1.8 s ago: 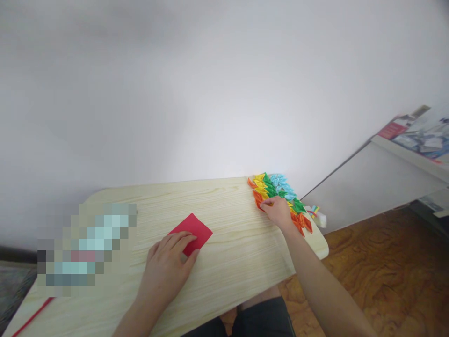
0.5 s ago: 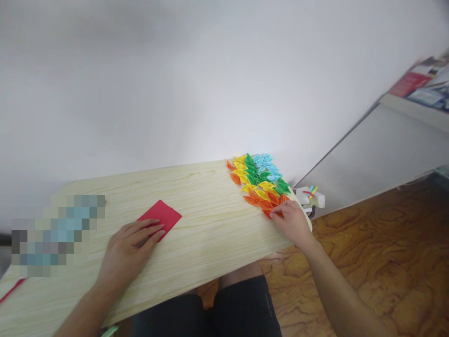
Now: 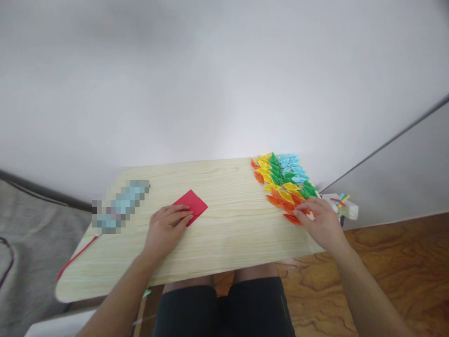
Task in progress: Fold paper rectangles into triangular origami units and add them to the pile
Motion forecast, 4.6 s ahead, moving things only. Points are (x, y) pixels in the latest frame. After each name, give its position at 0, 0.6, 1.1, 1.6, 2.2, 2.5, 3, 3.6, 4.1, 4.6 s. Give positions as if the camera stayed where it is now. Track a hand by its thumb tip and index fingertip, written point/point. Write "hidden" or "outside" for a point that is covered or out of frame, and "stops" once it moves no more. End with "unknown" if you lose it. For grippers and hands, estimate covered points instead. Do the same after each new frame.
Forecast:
red paper sheet: (190, 207) (197, 213) (205, 155) (216, 149) (217, 157) (224, 171) (229, 170) (229, 172) (228, 166) (228, 163)
left hand: (190, 216)/(193, 215) (178, 216)/(182, 211) (170, 161)/(166, 141) (175, 138)/(173, 137) (180, 140)/(173, 134) (193, 151)/(188, 138) (189, 145)/(192, 151) (189, 145)/(192, 153) (190, 142)/(192, 154) (194, 142)/(195, 157)
right hand: (297, 210)/(296, 210) (200, 218)/(199, 194) (197, 158)/(200, 153) (190, 135)/(208, 107) (193, 146)/(199, 131) (198, 144)/(198, 146) (202, 142)/(204, 144) (198, 138)/(202, 142) (203, 137)/(206, 140) (207, 134)/(208, 140)

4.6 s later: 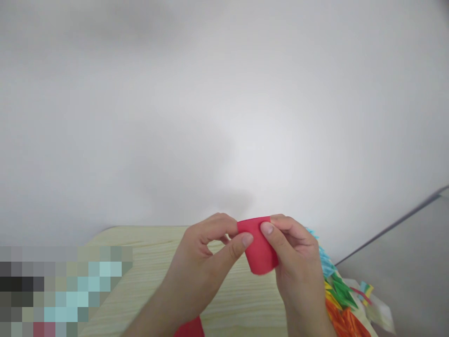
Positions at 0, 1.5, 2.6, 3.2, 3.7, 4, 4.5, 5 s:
red paper sheet: (258, 245) (249, 217) (242, 298) outside hidden hidden hidden hidden
left hand: (249, 233)/(244, 252) (249, 236)/(237, 254) (228, 303)/(219, 294) outside unknown
right hand: (265, 225)/(264, 230) (257, 225)/(255, 230) (251, 291)/(248, 284) outside unknown

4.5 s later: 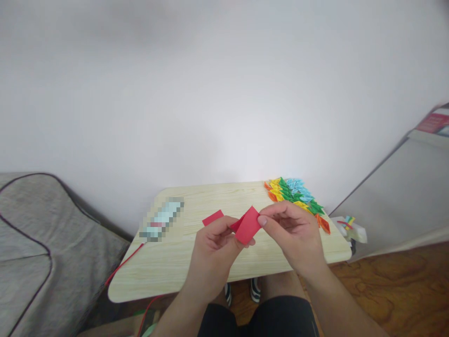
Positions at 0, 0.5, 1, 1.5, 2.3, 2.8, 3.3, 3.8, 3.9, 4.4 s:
red paper sheet: (247, 227) (246, 239) (247, 241) (247, 243) (242, 233) (237, 224) (237, 219) (239, 217) stops
left hand: (253, 232)/(253, 228) (240, 229)/(244, 227) (244, 231)/(245, 229) (243, 231)/(247, 229) (240, 226)/(243, 229) (233, 218)/(234, 218) (232, 215)/(232, 215) (237, 217)/(234, 207) (239, 218)/(236, 205) (241, 221)/(245, 222)
right hand: (260, 218)/(261, 218) (257, 226)/(257, 228) (257, 231)/(256, 229) (255, 232)/(254, 231) (248, 224)/(248, 228) (242, 224)/(239, 226) (241, 225)/(241, 230) (245, 224)/(242, 228) (246, 223)/(242, 226) (252, 225)/(246, 220)

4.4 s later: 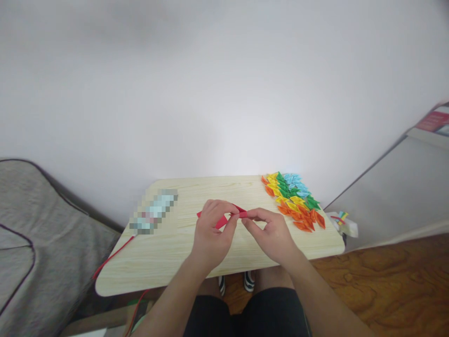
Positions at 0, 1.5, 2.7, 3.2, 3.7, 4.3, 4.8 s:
red paper sheet: (239, 212) (249, 234) (249, 234) (245, 235) (246, 237) (246, 241) (247, 244)
left hand: (236, 216)/(240, 217) (242, 247)/(249, 244) (245, 250)/(253, 242) (247, 255)/(251, 242) (254, 260)/(253, 242) (259, 268)/(256, 248) (257, 272)/(256, 251)
right hand: (248, 220)/(242, 215) (258, 242)/(255, 241) (257, 238)/(258, 239) (254, 235)/(255, 234) (255, 234)/(256, 233) (255, 236)/(254, 235) (255, 242)/(254, 238)

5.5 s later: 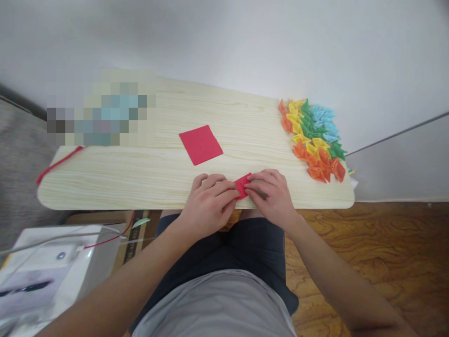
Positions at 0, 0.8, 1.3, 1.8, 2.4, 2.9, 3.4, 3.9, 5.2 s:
red paper sheet: (242, 186) (243, 184) (243, 183) (242, 183) (236, 187) (236, 199) (234, 199) (234, 201) (234, 194)
left hand: (236, 198)/(242, 197) (238, 187)/(235, 188) (238, 187)/(236, 189) (234, 192)/(236, 189) (229, 214)/(242, 201) (228, 206)/(232, 195) (229, 209)/(231, 207) (229, 212)/(232, 210) (228, 204)/(230, 201)
right hand: (248, 190)/(245, 187) (249, 190)/(246, 190) (249, 191)/(246, 190) (246, 191)/(245, 189) (246, 190)/(240, 189) (242, 190)/(234, 193) (243, 206)/(238, 202) (242, 211)/(238, 205) (242, 202)/(238, 197)

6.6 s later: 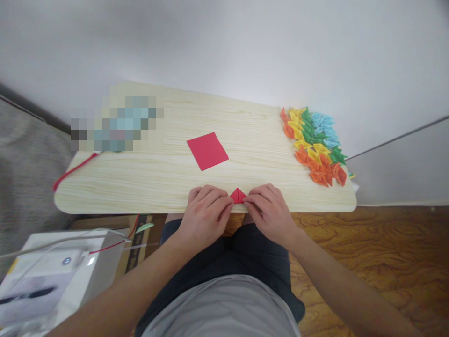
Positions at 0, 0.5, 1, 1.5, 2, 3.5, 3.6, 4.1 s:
red paper sheet: (238, 197) (237, 196) (237, 196) (238, 197) (237, 198) (240, 206) (242, 202) (247, 185)
left hand: (231, 205)/(233, 205) (232, 203)/(233, 204) (231, 202)/(232, 205) (233, 202)/(234, 203) (230, 200)/(235, 202) (232, 212)/(240, 211) (234, 207)/(243, 201) (237, 199)/(243, 196)
right hand: (247, 204)/(243, 203) (247, 205)/(243, 203) (246, 202)/(244, 203) (245, 202)/(244, 202) (242, 200)/(245, 201) (240, 210)/(236, 207) (241, 203)/(236, 203) (245, 187)/(249, 176)

